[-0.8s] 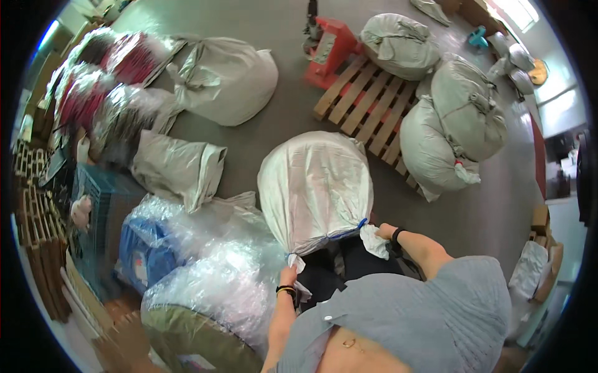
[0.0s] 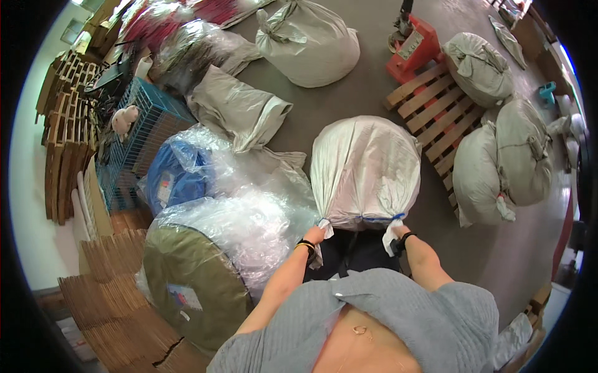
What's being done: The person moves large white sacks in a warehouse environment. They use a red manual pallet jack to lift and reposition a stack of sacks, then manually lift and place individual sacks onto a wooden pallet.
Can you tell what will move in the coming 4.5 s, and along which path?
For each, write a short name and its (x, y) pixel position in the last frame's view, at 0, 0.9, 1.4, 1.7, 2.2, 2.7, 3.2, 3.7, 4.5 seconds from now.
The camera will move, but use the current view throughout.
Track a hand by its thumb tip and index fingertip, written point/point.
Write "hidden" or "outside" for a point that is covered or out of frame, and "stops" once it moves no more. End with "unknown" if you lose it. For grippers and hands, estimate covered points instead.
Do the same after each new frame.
white woven sack with blue tie: (365, 172) (351, 176) (361, 172) stops
left hand: (323, 233)/(322, 233) (277, 209)/(271, 213) (262, 213)/(243, 212) (316, 266)/(304, 267) (385, 217)/(365, 216) (448, 195)/(442, 195) (516, 211)/(512, 205) (556, 178)/(556, 172) (553, 154)/(549, 150)
right hand: (391, 223)/(396, 224) (351, 239)/(356, 244) (453, 246)/(451, 251) (482, 273)/(477, 277) (506, 242)/(504, 242) (473, 307)/(470, 309) (507, 298)/(505, 299) (530, 264)/(528, 265) (570, 157)/(569, 157)

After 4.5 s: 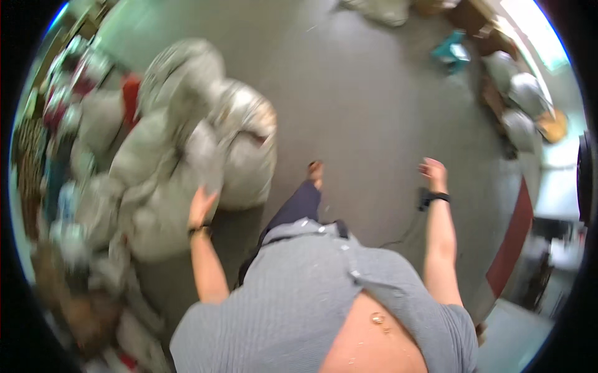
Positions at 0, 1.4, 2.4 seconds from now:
left hand: (220, 190)/(209, 182) (230, 52)/(224, 61) (179, 18)/(178, 24)
right hand: (431, 166)/(429, 166) outside outside

